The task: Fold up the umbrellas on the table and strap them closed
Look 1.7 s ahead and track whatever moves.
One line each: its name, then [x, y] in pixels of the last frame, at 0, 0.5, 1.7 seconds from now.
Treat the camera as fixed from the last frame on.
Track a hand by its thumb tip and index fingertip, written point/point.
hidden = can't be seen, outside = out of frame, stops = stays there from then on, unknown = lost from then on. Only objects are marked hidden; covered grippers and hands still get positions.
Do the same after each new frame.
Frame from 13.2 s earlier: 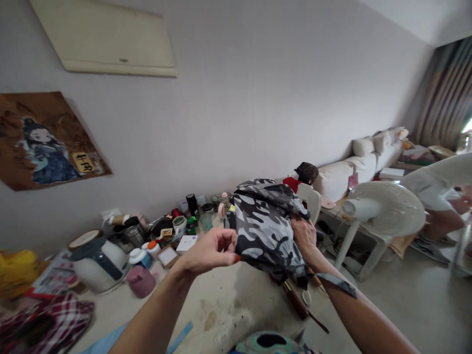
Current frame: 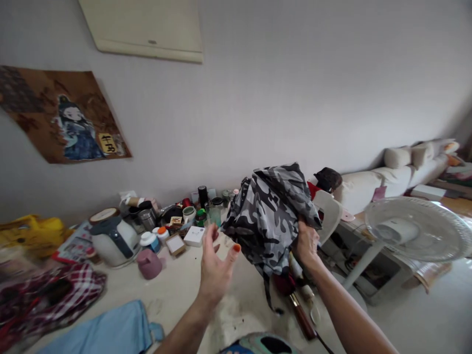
gray camouflage umbrella: [271, 215] [272, 219] [258, 218]
left hand: [237, 242]/[221, 225] [215, 225]/[210, 220] [214, 224]/[212, 227]
right hand: [296, 229]/[296, 217] [293, 231]/[291, 225] [283, 231]/[282, 221]

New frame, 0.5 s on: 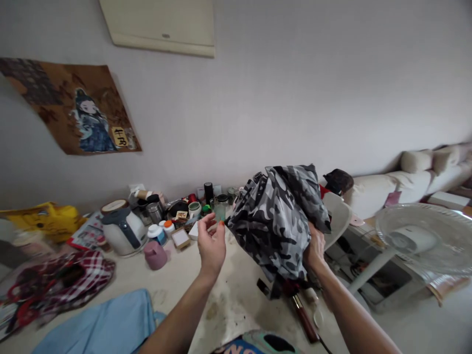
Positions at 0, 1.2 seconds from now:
gray camouflage umbrella: [279, 219] [265, 217]
right hand: [301, 232]/[299, 226] [290, 232]/[290, 222]

